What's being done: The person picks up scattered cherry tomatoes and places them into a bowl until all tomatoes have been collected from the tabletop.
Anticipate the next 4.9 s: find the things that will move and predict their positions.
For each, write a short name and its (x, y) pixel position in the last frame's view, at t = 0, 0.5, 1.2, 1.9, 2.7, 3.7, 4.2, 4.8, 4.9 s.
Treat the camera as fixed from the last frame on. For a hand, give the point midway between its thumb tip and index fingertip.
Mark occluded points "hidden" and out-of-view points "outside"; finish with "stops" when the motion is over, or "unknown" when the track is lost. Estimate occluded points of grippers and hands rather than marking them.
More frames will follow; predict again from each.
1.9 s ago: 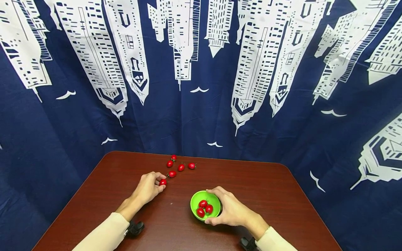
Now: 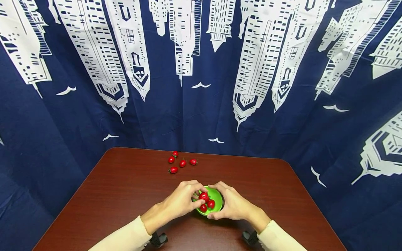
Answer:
red cherry tomato: (203, 197) (209, 202) (210, 210) stops
left hand: (210, 198) (215, 204) (216, 200) (204, 187) (191, 175) (182, 169) stops

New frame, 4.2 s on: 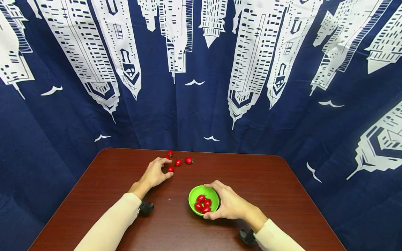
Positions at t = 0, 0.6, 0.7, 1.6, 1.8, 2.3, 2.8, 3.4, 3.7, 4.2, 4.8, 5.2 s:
red cherry tomato: (170, 169) (172, 170) (172, 170) (173, 171) (174, 171) (180, 173) (188, 178) (198, 188) (202, 193) (203, 195) (196, 195) (196, 197)
left hand: (177, 167) (179, 170) (179, 170) (179, 171) (180, 172) (186, 174) (194, 179) (203, 190) (208, 194) (210, 195) (207, 191) (205, 186)

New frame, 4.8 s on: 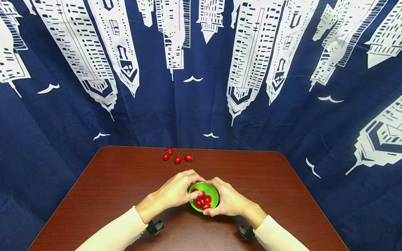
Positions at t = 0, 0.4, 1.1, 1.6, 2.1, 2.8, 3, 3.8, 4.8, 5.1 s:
left hand: (207, 188) (204, 183) (198, 175) (194, 169) (188, 164) (188, 162) (188, 163) (187, 166) stops

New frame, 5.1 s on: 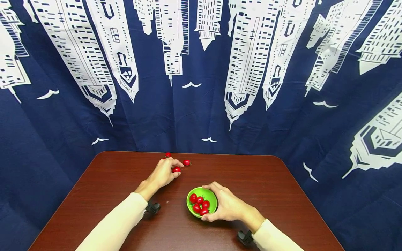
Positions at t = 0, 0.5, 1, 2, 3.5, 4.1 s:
red cherry tomato: (177, 170) (179, 171) (185, 175) (199, 196) (201, 200) (201, 201)
left hand: (185, 170) (187, 172) (194, 174) (207, 197) (210, 200) (208, 188)

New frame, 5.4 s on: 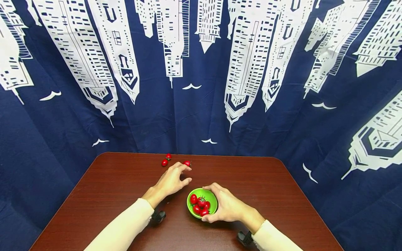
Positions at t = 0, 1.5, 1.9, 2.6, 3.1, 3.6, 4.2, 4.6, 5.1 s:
red cherry tomato: (187, 164) (186, 168) (185, 170) (188, 170) (191, 175) (197, 181) (201, 186) (200, 194) (199, 193)
left hand: (195, 175) (194, 170) (193, 171) (195, 169) (199, 175) (205, 181) (209, 186) (208, 185) (207, 182)

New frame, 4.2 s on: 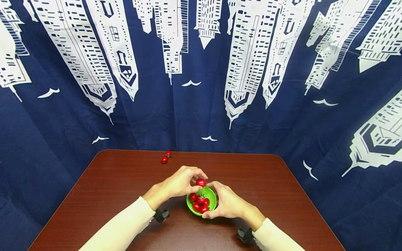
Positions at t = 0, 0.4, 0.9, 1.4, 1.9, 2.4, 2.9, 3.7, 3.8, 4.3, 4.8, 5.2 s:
red cherry tomato: (201, 183) (200, 192) stops
left hand: (208, 184) (208, 182) (207, 179) (203, 175) (196, 170) (186, 165) (178, 162) (172, 161) (172, 162) (172, 162) stops

